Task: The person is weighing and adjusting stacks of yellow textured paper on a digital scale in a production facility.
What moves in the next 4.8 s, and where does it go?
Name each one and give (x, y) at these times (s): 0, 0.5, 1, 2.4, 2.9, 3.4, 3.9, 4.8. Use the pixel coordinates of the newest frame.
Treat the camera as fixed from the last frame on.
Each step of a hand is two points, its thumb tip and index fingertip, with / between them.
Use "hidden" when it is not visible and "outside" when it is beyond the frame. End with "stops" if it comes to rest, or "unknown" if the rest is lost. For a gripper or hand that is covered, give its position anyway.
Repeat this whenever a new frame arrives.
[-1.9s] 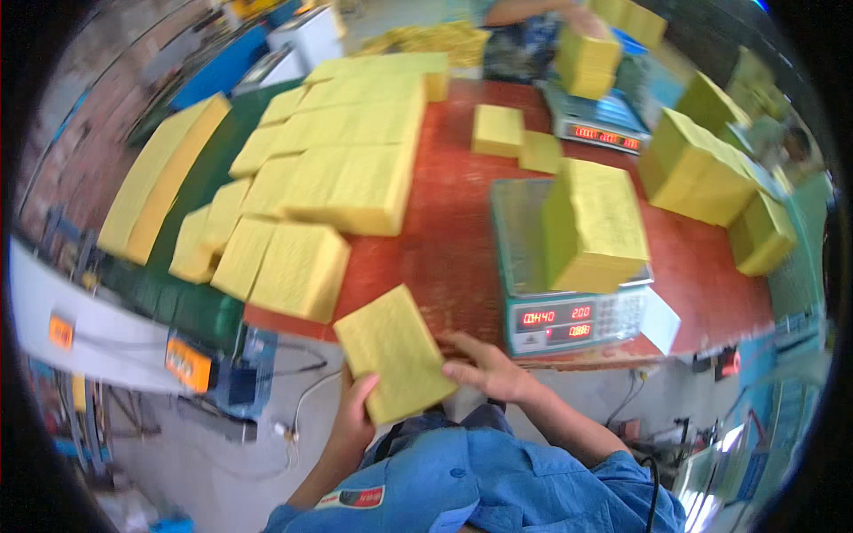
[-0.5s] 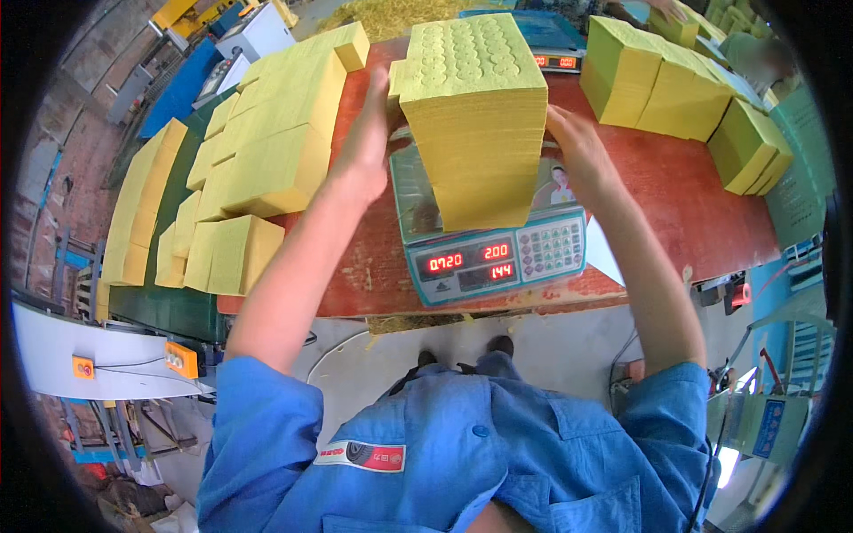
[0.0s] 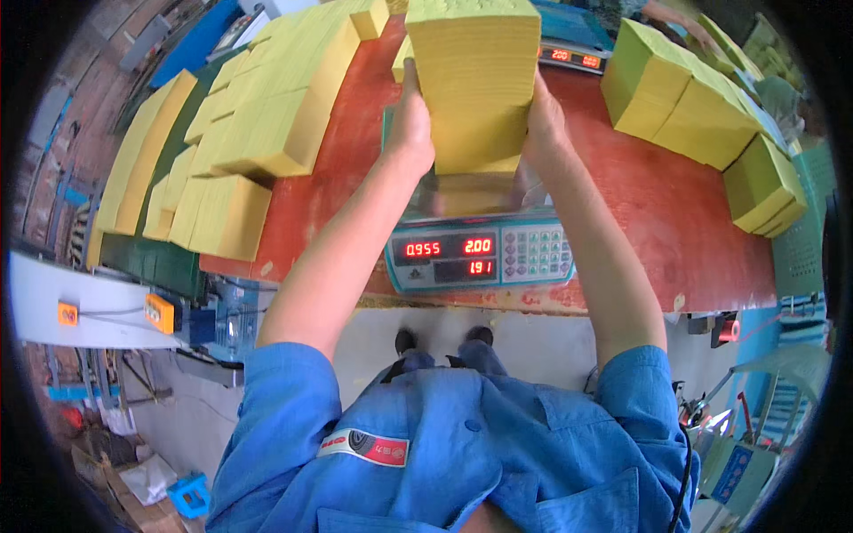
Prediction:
tall yellow paper stack: (473, 87) (479, 66) stops
thin sheaf of yellow paper: hidden hidden hidden (429, 49) (429, 50) (350, 74) (355, 125) (466, 5)
left hand: (408, 56)/(448, 58) (243, 246)/(287, 209) (269, 208)/(318, 183) (438, 76)/(435, 67) (438, 72)/(431, 72) (328, 111)/(324, 107) (291, 169)/(315, 156) (424, 5)/(414, 22)
right hand: (535, 60)/(504, 64) (662, 178)/(609, 147) unknown

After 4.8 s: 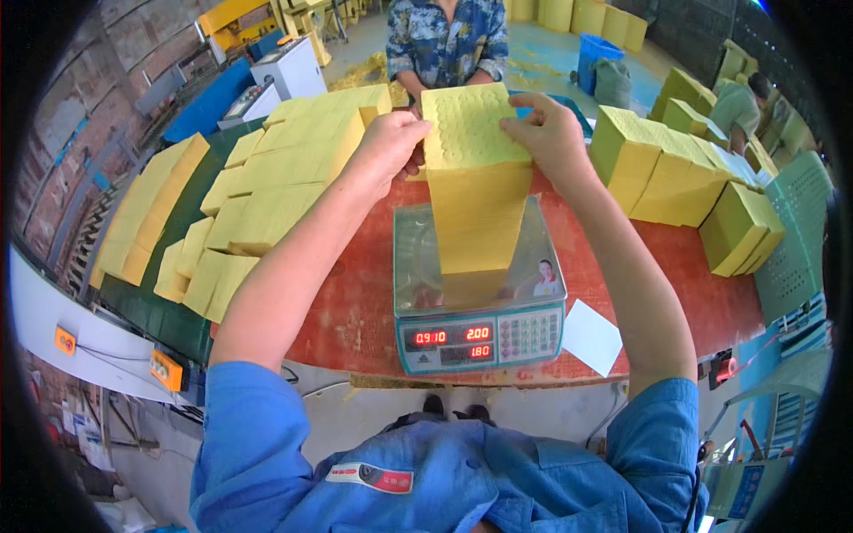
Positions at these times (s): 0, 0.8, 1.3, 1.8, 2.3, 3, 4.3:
tall yellow paper stack: (477, 187) (477, 187) (477, 187) (477, 187) (477, 187) (459, 205) (456, 208)
thin sheaf of yellow paper: (471, 125) (472, 128) (472, 128) (472, 128) (472, 128) (464, 158) (457, 156)
left hand: (436, 124)/(428, 141) (292, 325)/(302, 341) (318, 352)/(327, 366) (340, 219)/(366, 230) (374, 77)/(396, 109) (441, 145)/(437, 156) (452, 112)/(432, 101)
right hand: (506, 126)/(517, 106) (605, 274)/(590, 261) (586, 309)/(572, 295) (558, 238)/(545, 228) (505, 171)/(492, 169) (522, 226)/(510, 222) (502, 313)/(500, 289)

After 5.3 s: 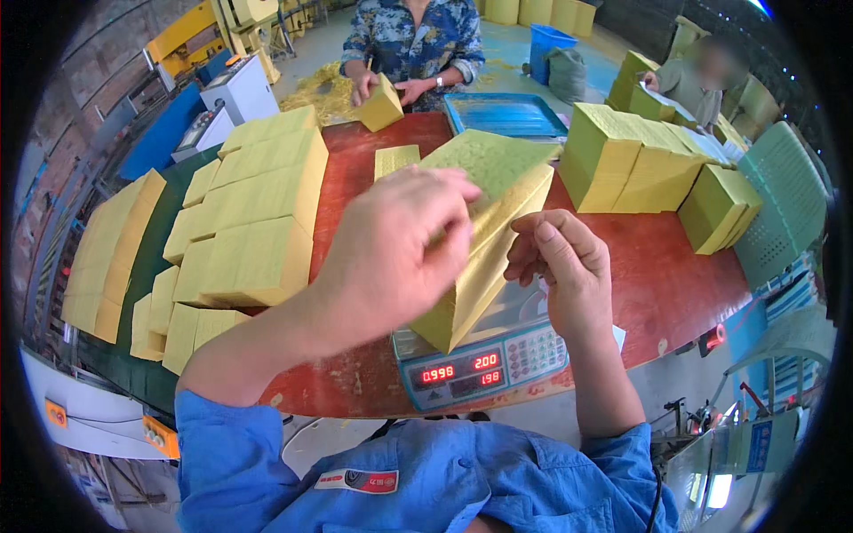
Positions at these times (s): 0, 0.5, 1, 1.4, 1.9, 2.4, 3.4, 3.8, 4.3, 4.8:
tall yellow paper stack: (490, 240) (490, 240) (490, 240) (490, 240) (490, 240) (490, 240) (490, 240) (479, 266) (454, 275) (454, 275)
thin sheaf of yellow paper: (490, 167) (602, 194) (650, 192) (517, 160) (544, 63) (366, 156) hidden hidden hidden (391, 173)
left hand: (460, 223)/(452, 220) (405, 273)/(393, 211) (341, 142)/(361, 144) (454, 116)/(457, 134) outside (353, 151)/(355, 142) (340, 148)/(377, 165) (391, 172)/(404, 176) (237, 217)/(245, 204) (261, 301)/(258, 290)
right hand: (541, 229)/(517, 228) (639, 230)/(633, 216) (651, 207)/(633, 193) (549, 137)/(541, 137) (600, 54)/(596, 37) (676, 152)/(675, 124) (563, 369)/(554, 356) (523, 404)/(511, 399) (513, 399)/(501, 399) (444, 435)/(432, 431)

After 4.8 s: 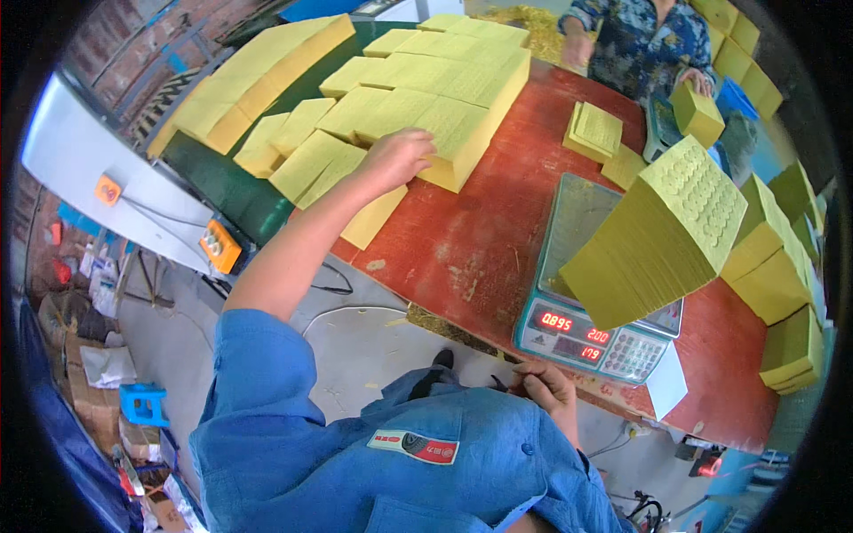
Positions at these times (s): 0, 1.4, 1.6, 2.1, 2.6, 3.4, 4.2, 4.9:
tall yellow paper stack: (656, 237) (656, 237) (656, 237) (656, 237) (656, 237) (656, 237) (656, 237) (670, 263)
thin sheaf of yellow paper: (446, 129) (471, 232) (532, 181) (700, 173) (694, 189) (700, 190) hidden hidden
left hand: (426, 164)/(428, 153) (423, 214)/(435, 219) (479, 151)/(490, 152) (679, 133)/(672, 129) (671, 150)/(666, 148) (591, 101)/(593, 109) (596, 92)/(587, 103) (671, 190)/(659, 206)
right hand: (528, 381)/(520, 371) (478, 268)/(483, 248) (552, 243)/(557, 218) (728, 220)/(745, 196) (722, 236)/(737, 209) (744, 310)/(755, 283) (653, 347)/(653, 327) (623, 332)/(605, 322)

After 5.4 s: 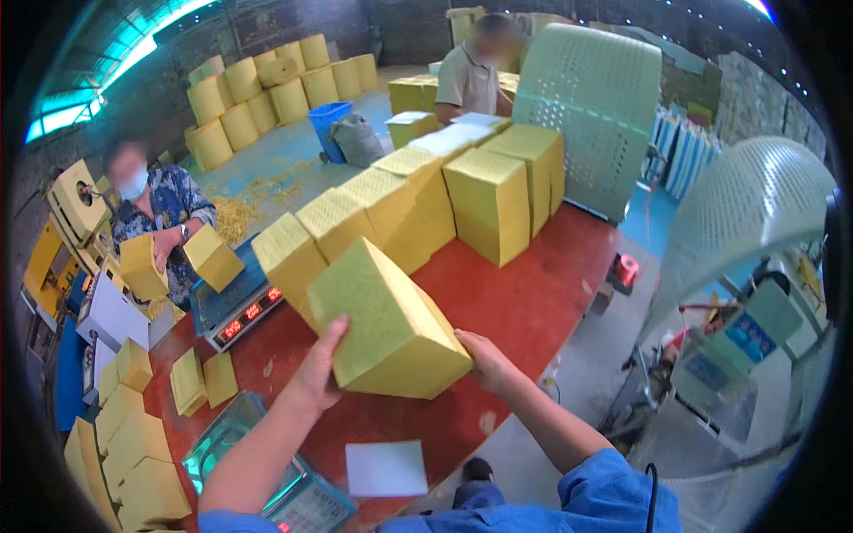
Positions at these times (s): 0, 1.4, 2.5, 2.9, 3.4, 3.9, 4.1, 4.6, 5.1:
tall yellow paper stack: (386, 326) (468, 222) stops
block of yellow paper: outside outside outside (207, 472) (221, 476) stops
block of yellow paper: hidden (143, 497) (143, 497) (143, 497) (143, 497) (154, 492) (152, 493) (156, 497) outside
block of yellow paper: hidden (163, 485) (163, 485) (163, 485) (163, 485) (162, 486) (177, 479) (195, 497) (194, 502)
left hand: (339, 316)/(364, 316) outside outside (197, 474)/(208, 449) (142, 490)/(141, 485) (144, 471)/(138, 460) (143, 472)/(137, 462) (147, 477)/(143, 468) (177, 525)/(167, 513)
right hand: (456, 330)/(440, 337) (336, 434)/(329, 441) outside (212, 474)/(194, 452) (238, 487)/(213, 462) (145, 482)/(134, 467) (151, 474)/(145, 463) (171, 496)/(159, 482) (180, 506)/(164, 489)

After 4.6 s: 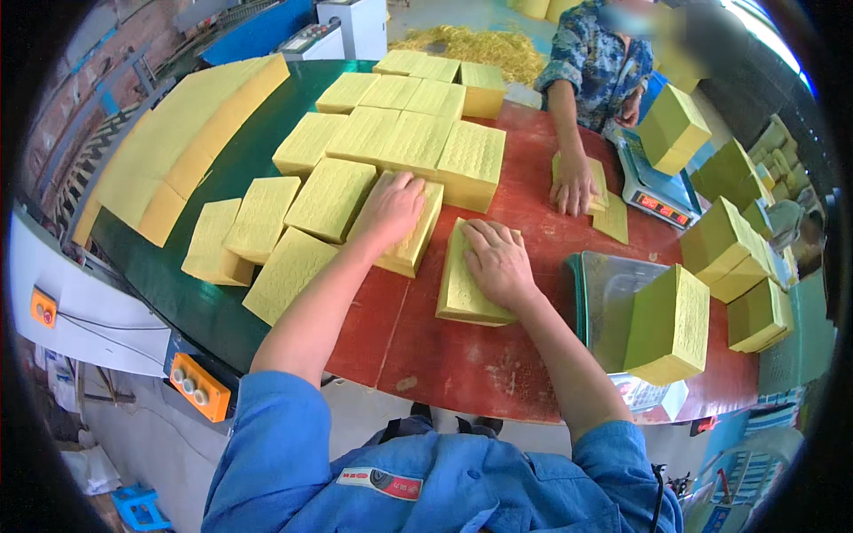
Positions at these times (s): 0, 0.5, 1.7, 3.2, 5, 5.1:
block of yellow paper: (401, 223) (404, 312) (411, 417) (701, 290) (673, 275) (673, 275)
block of yellow paper: (477, 273) (495, 284) (474, 270) stops
left hand: (420, 194)/(419, 179) (428, 288)/(427, 263) (371, 447)/(384, 415) (716, 258)/(693, 253) (536, 393)/(540, 384) (539, 391)/(543, 382)
right hand: (470, 254)/(471, 225) (507, 285)/(512, 252) (434, 402)/(448, 388) (708, 310)/(694, 304) (656, 425)/(643, 415) (656, 423)/(643, 414)

